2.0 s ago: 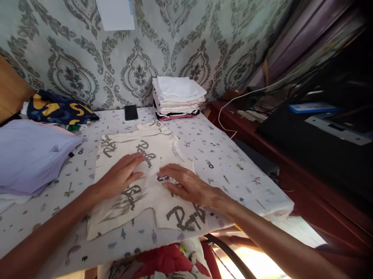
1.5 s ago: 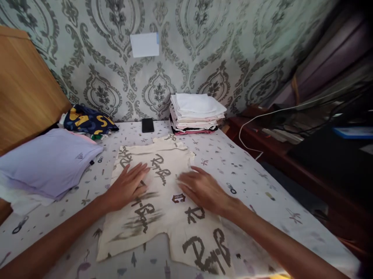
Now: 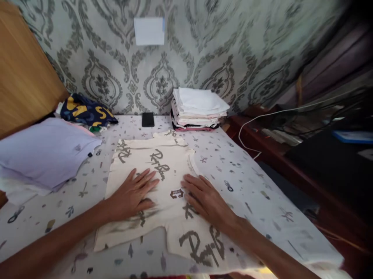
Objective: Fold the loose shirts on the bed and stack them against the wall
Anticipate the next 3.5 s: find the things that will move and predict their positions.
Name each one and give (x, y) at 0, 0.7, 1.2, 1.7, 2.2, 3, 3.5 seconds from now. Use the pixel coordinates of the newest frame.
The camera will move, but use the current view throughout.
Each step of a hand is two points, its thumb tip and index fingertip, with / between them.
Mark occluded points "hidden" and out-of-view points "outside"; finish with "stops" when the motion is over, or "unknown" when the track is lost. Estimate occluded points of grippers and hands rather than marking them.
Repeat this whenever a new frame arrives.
left hand: (152, 199)/(158, 177) (127, 141)/(126, 140) (122, 148)/(122, 149) (120, 164)/(123, 165) (117, 165)/(123, 166) (131, 164)/(134, 154) (131, 174)/(131, 152)

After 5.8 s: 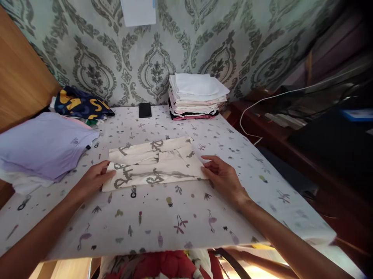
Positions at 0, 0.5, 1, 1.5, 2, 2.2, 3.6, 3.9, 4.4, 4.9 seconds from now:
cream T-shirt with dark lettering: (156, 163) (153, 163) (153, 163) (150, 164) (155, 162) (156, 160) (182, 164) (185, 164) (181, 159) (183, 163)
left hand: (120, 170)/(118, 168) (139, 169)/(141, 153) (142, 186)/(145, 164) (107, 177)/(115, 173) (113, 153)/(109, 154) (113, 147)/(108, 146) (184, 137)/(183, 138) (188, 142)/(189, 139) (198, 171)/(190, 153) (177, 180)/(177, 166)
right hand: (201, 166)/(200, 159) (171, 163)/(165, 153) (163, 168)/(160, 152) (156, 171)/(154, 155) (116, 189)/(114, 185) (122, 180)/(118, 182) (200, 165)/(197, 161) (208, 157)/(204, 147) (163, 145)/(160, 138) (173, 138)/(174, 137)

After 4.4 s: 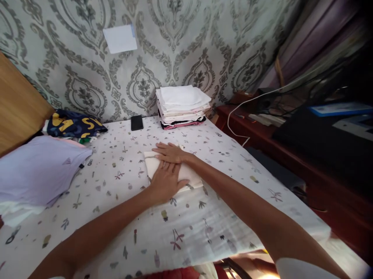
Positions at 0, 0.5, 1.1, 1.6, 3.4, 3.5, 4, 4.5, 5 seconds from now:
cream T-shirt with dark lettering: (174, 169) (175, 172) (163, 165) (161, 177) (182, 89) (181, 84) (181, 92) (179, 94) (179, 95)
left hand: (189, 180)/(181, 162) (168, 192)/(168, 177) (140, 162)/(143, 150) (163, 169)/(158, 155) (166, 90)/(163, 84) (170, 85)/(165, 79) (162, 107)/(161, 99) (88, 156)/(92, 153) (71, 165)/(75, 166)
right hand: (155, 157)/(153, 150) (164, 149)/(166, 147) (173, 152)/(177, 150) (143, 161)/(143, 152) (200, 84)/(198, 89) (198, 83)/(199, 84) (172, 98)/(174, 90) (170, 98)/(172, 91) (116, 153)/(105, 144)

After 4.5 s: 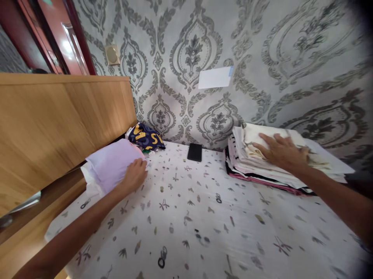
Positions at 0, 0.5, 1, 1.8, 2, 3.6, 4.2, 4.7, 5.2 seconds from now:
lavender Adidas T-shirt: (115, 163) (103, 167) hidden (185, 278) outside (175, 240) outside outside (243, 271)
left hand: (145, 170)/(148, 167) (132, 173)/(133, 174) (135, 237)/(147, 211) (114, 156)/(117, 152) (135, 175)/(133, 173) unknown
right hand: (254, 143)/(259, 134) (172, 187)/(165, 171) (158, 211)/(152, 205) unknown

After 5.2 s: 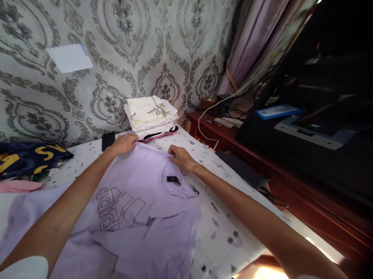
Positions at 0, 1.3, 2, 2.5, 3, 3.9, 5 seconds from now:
lavender Adidas T-shirt: (111, 213) (103, 224) (110, 244) (106, 248) (108, 240) (121, 222) (119, 225)
left hand: (134, 144)/(137, 144) (187, 192)/(181, 193) (190, 182)/(190, 183) (122, 202)/(126, 192) (113, 207)/(119, 192) (47, 195)/(51, 193) (19, 226)/(34, 212)
right hand: (172, 157)/(168, 155) (182, 266)/(188, 259) (231, 257)/(229, 252) outside unknown

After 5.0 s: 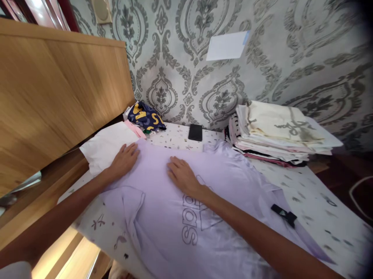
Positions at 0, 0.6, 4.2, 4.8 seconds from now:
lavender Adidas T-shirt: (189, 209) (185, 206) (182, 203) (181, 215)
left hand: (135, 155)/(141, 152) (124, 164)/(122, 167) (155, 145)/(155, 146) unknown
right hand: (168, 171)/(165, 167) (94, 231)/(94, 226) (239, 156)/(241, 156) (282, 210)/(277, 214)

